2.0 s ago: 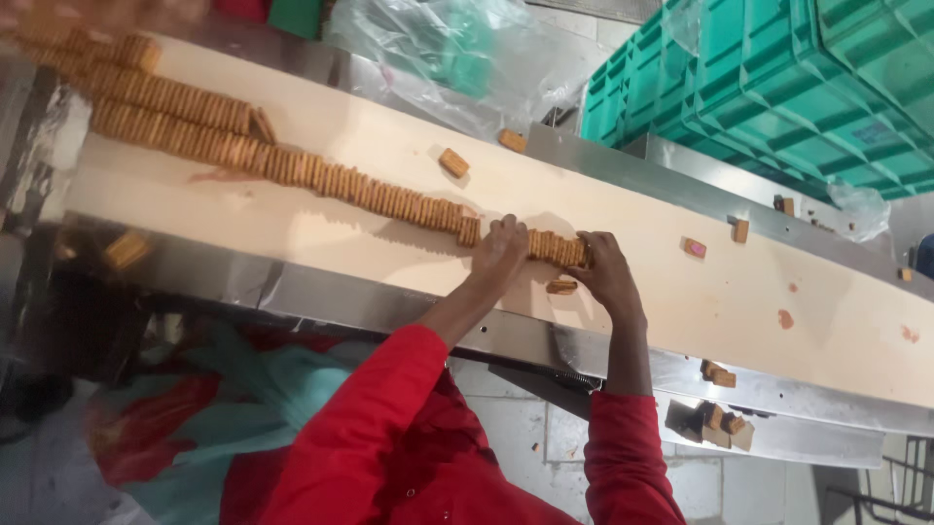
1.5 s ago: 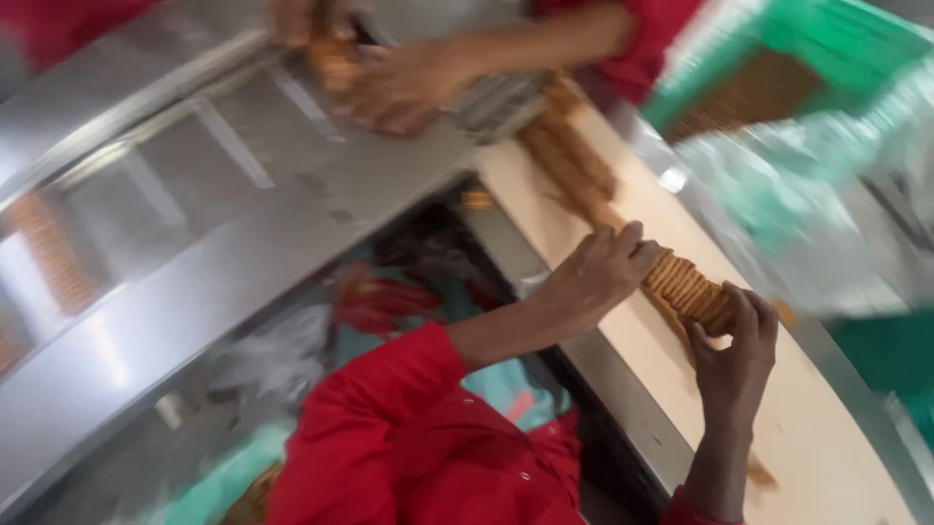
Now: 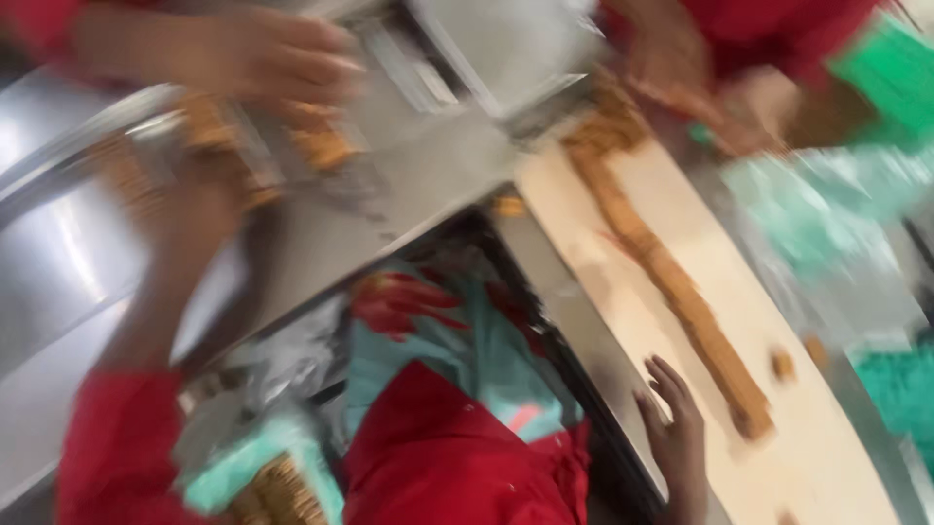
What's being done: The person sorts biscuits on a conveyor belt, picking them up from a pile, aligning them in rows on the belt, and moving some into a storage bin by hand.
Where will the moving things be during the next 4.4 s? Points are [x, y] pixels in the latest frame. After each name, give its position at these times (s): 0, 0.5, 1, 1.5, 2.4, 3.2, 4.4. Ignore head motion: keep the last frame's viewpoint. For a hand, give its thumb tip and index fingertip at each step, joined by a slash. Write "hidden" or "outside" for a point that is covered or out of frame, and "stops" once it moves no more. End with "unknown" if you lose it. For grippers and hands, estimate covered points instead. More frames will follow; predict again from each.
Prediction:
sandwich biscuit: [826, 487] [826, 487] [807, 439] [793, 444] hidden hidden hidden
stack of biscuits: [730, 382] [730, 382] [730, 382] [742, 389] [742, 425] [509, 229] [229, 197]
right hand: [637, 385]/[648, 355] [836, 511]/[856, 497] [800, 446]/[830, 442] [770, 446]/[806, 425] [764, 454]/[798, 441] [526, 268]/[560, 228] [307, 315]/[296, 257]

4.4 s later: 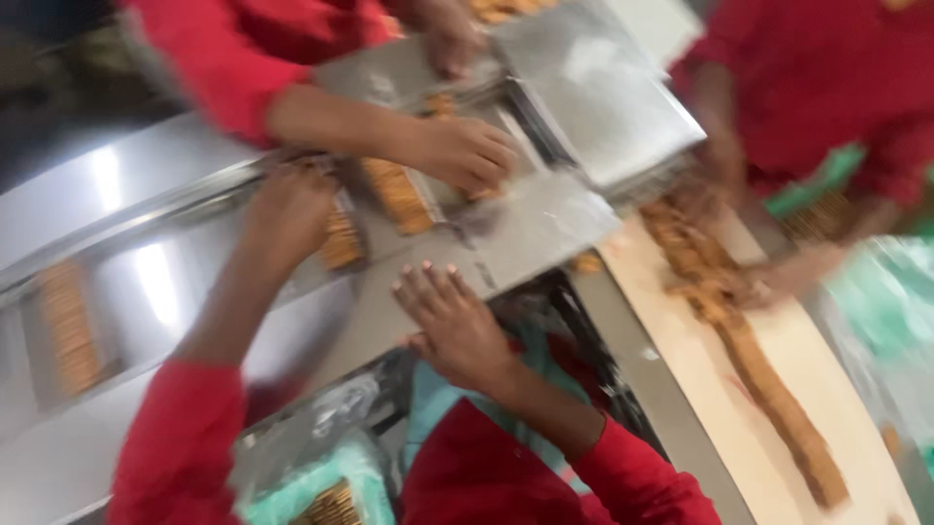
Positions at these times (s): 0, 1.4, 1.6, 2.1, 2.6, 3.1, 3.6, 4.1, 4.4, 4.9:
stack of biscuits: [803, 445] [801, 418] [799, 438] [769, 372] [419, 176] [353, 206] hidden hidden hidden hidden
stack of biscuits: hidden [748, 336] [748, 336] [748, 336] [748, 336] [748, 336] [748, 336] [730, 354] [736, 351] [730, 342]
left hand: [323, 200]/[329, 184] [761, 402]/[756, 377] [776, 463]/[771, 404] [752, 334]/[735, 315] [403, 182]/[430, 142] [382, 128]/[392, 90] [654, 328]/[693, 313] [657, 323]/[669, 281] [673, 303]/[705, 282] [683, 321]/[721, 295]
right hand: [405, 339]/[402, 286] [792, 462]/[831, 440] [786, 468]/[821, 446] [751, 387]/[793, 368] [443, 222]/[456, 173] [569, 322]/[574, 277] [693, 411]/[729, 387] [716, 403]/[773, 378] [729, 400]/[776, 372] [733, 389]/[769, 358]

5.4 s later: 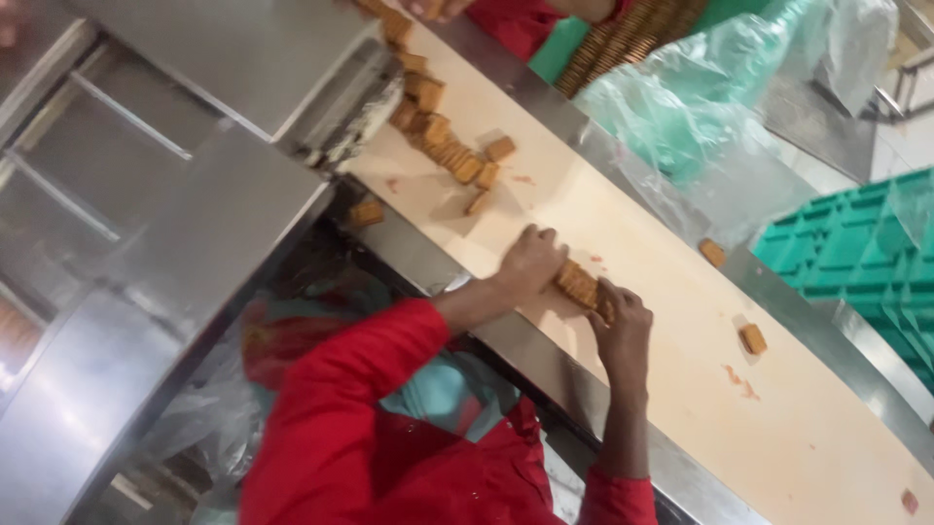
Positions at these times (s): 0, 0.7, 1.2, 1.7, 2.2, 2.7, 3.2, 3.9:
stack of biscuits: [575, 283] [281, 199] [58, 193] [17, 248] [17, 248] [17, 248] hidden hidden
bunch of biscuits: hidden hidden hidden outside outside [2, 306] [51, 292] [160, 428]
left hand: [539, 275]/[551, 254] [238, 186]/[237, 155] [7, 180]/[27, 127] outside outside outside outside [154, 450]/[142, 415]
right hand: [586, 316]/[601, 281] [324, 238]/[320, 189] [102, 265]/[82, 186] [136, 248]/[88, 199] [29, 337]/outside [14, 317]/outside [73, 297]/[52, 290] [173, 428]/[157, 410]

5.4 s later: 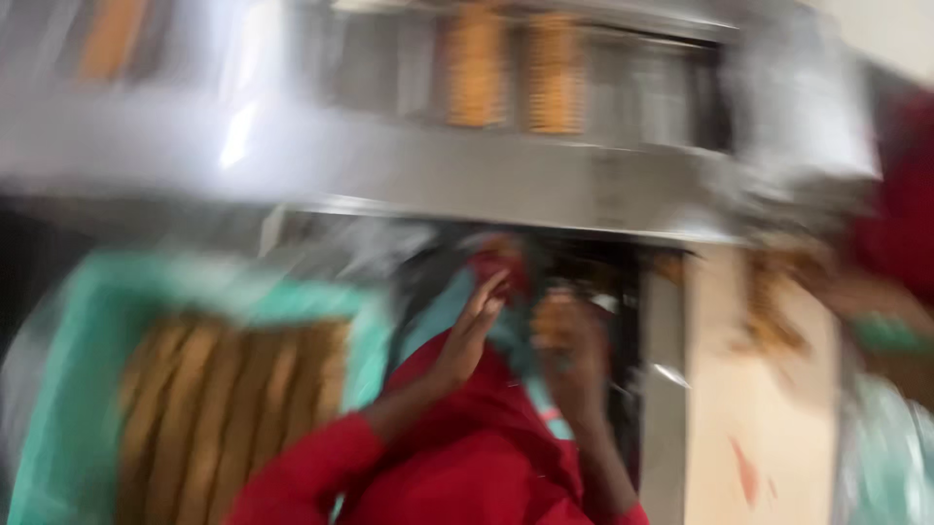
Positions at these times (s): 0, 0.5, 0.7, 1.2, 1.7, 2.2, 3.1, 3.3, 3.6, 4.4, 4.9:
bunch of biscuits: [552, 321] [577, 311] [570, 314] [568, 328] [556, 354] [593, 439] outside outside outside outside outside
small handful of biscuits: hidden [142, 386] [151, 381] [145, 378] [399, 346] [584, 443] hidden hidden hidden hidden hidden
sandwich biscuit: hidden hidden hidden hidden hidden [724, 371] [724, 371] [724, 371] [724, 371] [724, 371] [719, 401]
left hand: [485, 305]/[500, 277] [173, 381]/[137, 370] [182, 375]/[136, 374] [170, 379]/[135, 364] [366, 351]/[393, 324] [583, 395]/[607, 407] [722, 497]/[742, 490] outside/[780, 523] [739, 522]/[747, 509] [674, 474]/[685, 479] [730, 427]/[748, 407]
right hand: [543, 339]/[561, 306] [575, 325]/[581, 296] [571, 331]/[571, 301] [563, 337]/[566, 308] [549, 365]/[567, 333] [582, 467]/[609, 431] [698, 523]/[715, 510] outside outside outside outside

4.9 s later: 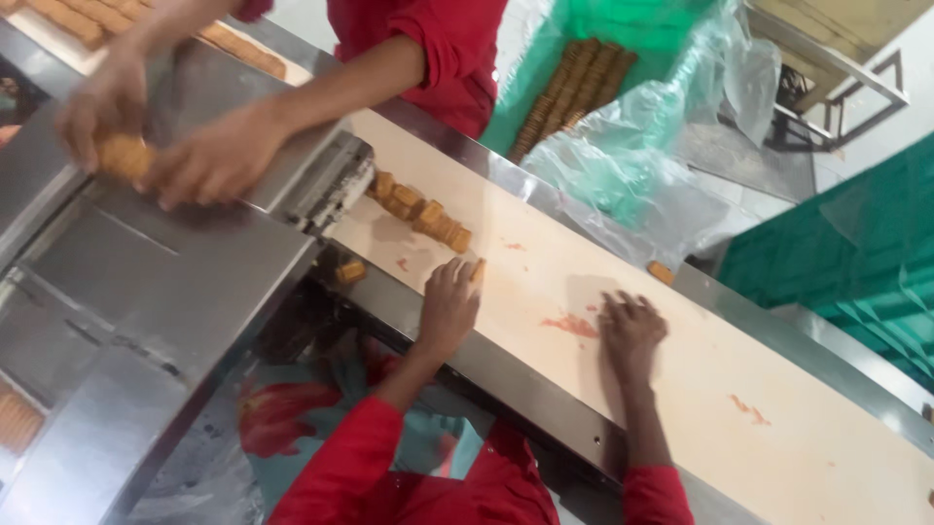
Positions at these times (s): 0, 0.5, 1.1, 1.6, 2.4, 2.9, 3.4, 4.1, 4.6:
bunch of biscuits: [632, 321] [547, 290] [537, 292] [535, 287] [532, 294] [548, 291] [547, 295] [553, 308] [556, 333]
sandwich biscuit: [477, 271] [503, 277] hidden hidden hidden hidden hidden hidden hidden
left hand: [478, 293]/[471, 268] [504, 287]/[498, 276] [503, 288]/[508, 271] [496, 290]/[523, 238] [496, 286]/[502, 274] [525, 291]/[535, 274] [526, 273]/[538, 260] [517, 284]/[518, 281] [553, 349]/[533, 311]
right hand: [605, 319]/[608, 297] [518, 286]/[521, 270] [504, 300]/[513, 266] [509, 293]/[520, 260] [558, 326]/[561, 287] [557, 314]/[558, 279] [559, 319]/[565, 287] [577, 334]/[592, 310] [575, 355]/[580, 324]

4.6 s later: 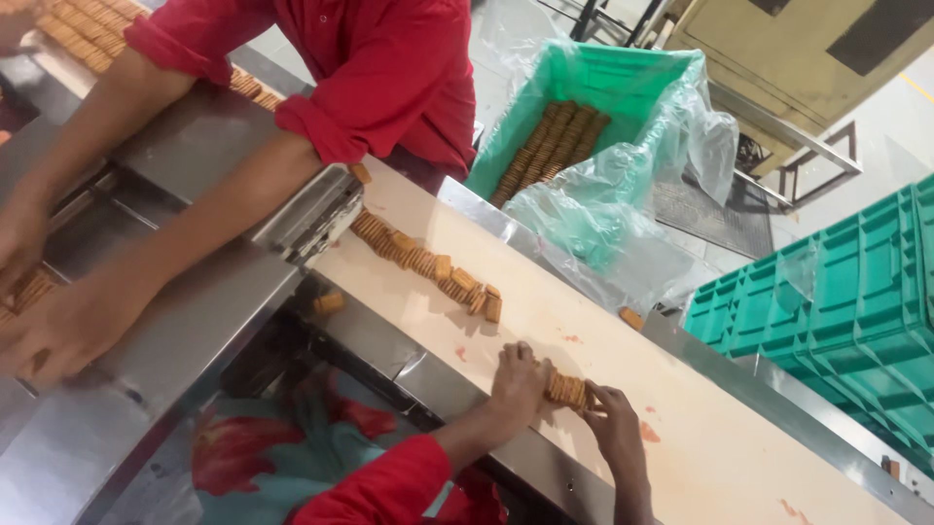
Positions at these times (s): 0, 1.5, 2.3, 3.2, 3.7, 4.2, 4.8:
bunch of biscuits: [563, 389] [116, 303] hidden hidden hidden hidden hidden
stack of biscuits: [460, 286] [460, 286] [460, 286] [543, 319] [566, 333] [561, 332] [568, 340]
left hand: [560, 406]/[540, 364] [71, 310]/[71, 239] [382, 314]/[399, 281] [519, 345]/[529, 328] [557, 335]/[561, 330] [498, 330]/[511, 302] [541, 309]/[559, 290]
right hand: [581, 413]/[587, 381] [109, 357]/[83, 296] [517, 360]/[539, 322] [582, 355]/[595, 333] [584, 363]/[596, 338] [588, 370]/[609, 340] [573, 388]/[605, 336]

